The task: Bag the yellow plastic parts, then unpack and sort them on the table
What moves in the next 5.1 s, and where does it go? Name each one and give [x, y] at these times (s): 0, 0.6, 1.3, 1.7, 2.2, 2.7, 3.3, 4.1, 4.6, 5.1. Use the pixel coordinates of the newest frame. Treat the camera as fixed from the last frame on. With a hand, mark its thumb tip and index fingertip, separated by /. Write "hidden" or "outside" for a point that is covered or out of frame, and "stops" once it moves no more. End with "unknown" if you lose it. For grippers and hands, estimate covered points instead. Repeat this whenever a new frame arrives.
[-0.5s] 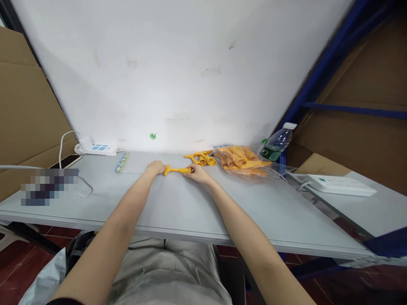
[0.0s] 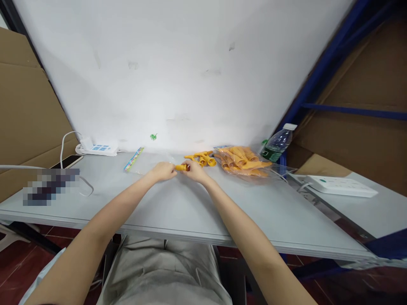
clear plastic bag with colorful header: [146, 164] [144, 169] [155, 169] [162, 169] [164, 169] [158, 170] [151, 164] [162, 171] [164, 173] [161, 171]
yellow plastic part: [180, 168] [174, 170] [163, 172] [161, 168] [158, 173] [160, 173] [150, 167] [159, 173] [165, 177] [160, 175]
yellow plastic part: [192, 157] [192, 157] [192, 157] [192, 157] [192, 157] [192, 157] [192, 159] [171, 166] [169, 165] [163, 164]
left hand: [173, 172]/[172, 174] [169, 170]/[166, 175] [140, 160]/[138, 159] unknown
right hand: [182, 171]/[181, 168] [173, 174]/[172, 171] [171, 177]/[173, 177] [167, 174]/[167, 173] [166, 178]/[160, 169] [168, 176]/[163, 170] [196, 165]/[196, 161] [175, 170]/[176, 167] [173, 170]/[175, 167] [165, 176]/[163, 174]

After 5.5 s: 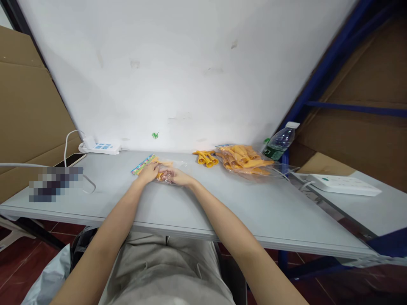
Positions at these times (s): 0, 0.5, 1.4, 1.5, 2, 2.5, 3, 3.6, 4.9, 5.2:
yellow plastic part: [164, 164] [155, 160] [154, 160] [154, 160] [154, 160] [155, 160] hidden hidden [160, 162] hidden
yellow plastic part: hidden [202, 157] [182, 167] [181, 168] [184, 166] [189, 158] [176, 166] [176, 166] [168, 168] [166, 168]
left hand: [157, 167]/[160, 163] [150, 165]/[151, 161] [149, 165]/[151, 161] [149, 165]/[151, 161] [150, 165]/[151, 161] [150, 165]/[151, 162] [158, 171]/[160, 162] [158, 169]/[161, 166] [147, 160]/[151, 157] unknown
right hand: [164, 178]/[158, 174] [198, 164]/[196, 157] [185, 164]/[176, 165] [185, 165]/[175, 167] [187, 168]/[185, 163] [192, 163]/[190, 163] [188, 167]/[184, 167] [188, 167]/[184, 168] [178, 169]/[174, 170] [173, 168]/[170, 167]

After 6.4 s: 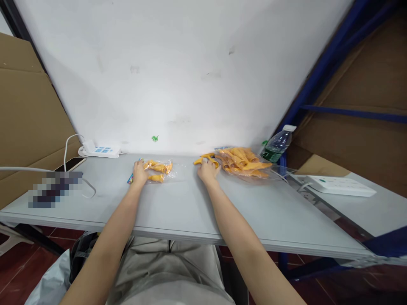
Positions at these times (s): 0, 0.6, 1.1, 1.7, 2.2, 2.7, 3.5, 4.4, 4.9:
clear plastic bag with colorful header: [157, 171] [157, 172] [159, 172] [161, 172] [160, 169] [159, 169] [158, 169] [167, 171] [169, 171]
yellow plastic part: [205, 162] [189, 171] [176, 169] [167, 171] hidden hidden hidden hidden hidden
yellow plastic part: [210, 156] [210, 156] [210, 156] [210, 156] [210, 159] [199, 165] [197, 165] [171, 169] hidden
left hand: [143, 172]/[145, 162] [150, 168]/[152, 165] [150, 165]/[153, 164] [145, 162]/[148, 162] [150, 165]/[153, 165] unknown
right hand: [201, 166]/[200, 162] [199, 170]/[194, 168] [183, 171]/[182, 170] [175, 172]/[174, 173] [197, 166]/[194, 158] [205, 162]/[202, 160] [205, 169]/[201, 168] [177, 172]/[175, 170] [181, 168]/[183, 168]

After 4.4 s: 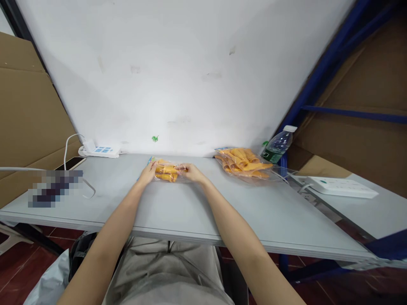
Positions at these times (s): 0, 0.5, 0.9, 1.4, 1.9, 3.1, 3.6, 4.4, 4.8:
clear plastic bag with colorful header: [167, 171] [169, 171] [168, 171] [163, 167] [158, 171] [172, 182] [174, 185] [174, 188] [175, 190]
left hand: [155, 163]/[158, 162] [158, 165]/[157, 162] [154, 161]/[157, 162] [152, 166]/[152, 158] [158, 170]/[152, 156] [164, 162]/[163, 163] [164, 165]/[161, 164] [162, 168]/[159, 169] [162, 161]/[160, 164]
right hand: [176, 172]/[175, 171] [181, 169]/[183, 168] [178, 173]/[179, 171] [188, 157]/[185, 159] [186, 157]/[184, 165] [188, 164]/[191, 165] [187, 167]/[190, 166] [178, 171]/[179, 166] [177, 174]/[177, 172]

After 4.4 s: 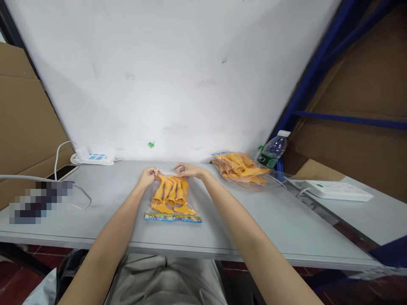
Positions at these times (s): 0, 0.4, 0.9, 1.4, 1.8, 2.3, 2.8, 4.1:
clear plastic bag with colorful header: [172, 196] [172, 198] [204, 178] [236, 158] [240, 161] stops
left hand: [159, 176]/[156, 176] [158, 169]/[157, 171] [144, 168]/[144, 168] [146, 168]/[146, 168] [138, 171]/[138, 166] [89, 176]/[76, 172] [94, 173]/[89, 165] [160, 183]/[162, 178]

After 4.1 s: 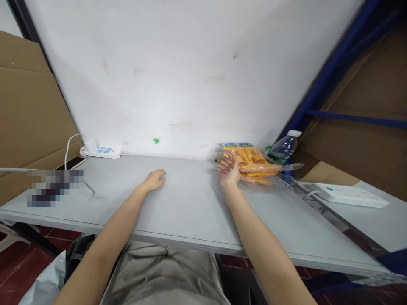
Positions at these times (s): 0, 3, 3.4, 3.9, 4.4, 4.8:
clear plastic bag with colorful header: [246, 159] [188, 169] [188, 167] [181, 163] [188, 152] [186, 152]
left hand: [164, 178]/[166, 172] [82, 174]/[74, 167] [143, 172]/[147, 164] [164, 163]/[167, 165] [179, 142]/[176, 144] [179, 143]/[174, 140]
right hand: [237, 158]/[228, 162] [197, 170]/[198, 166] [182, 178]/[177, 172] [191, 169]/[184, 167] [200, 143]/[198, 143] [201, 141]/[197, 141]

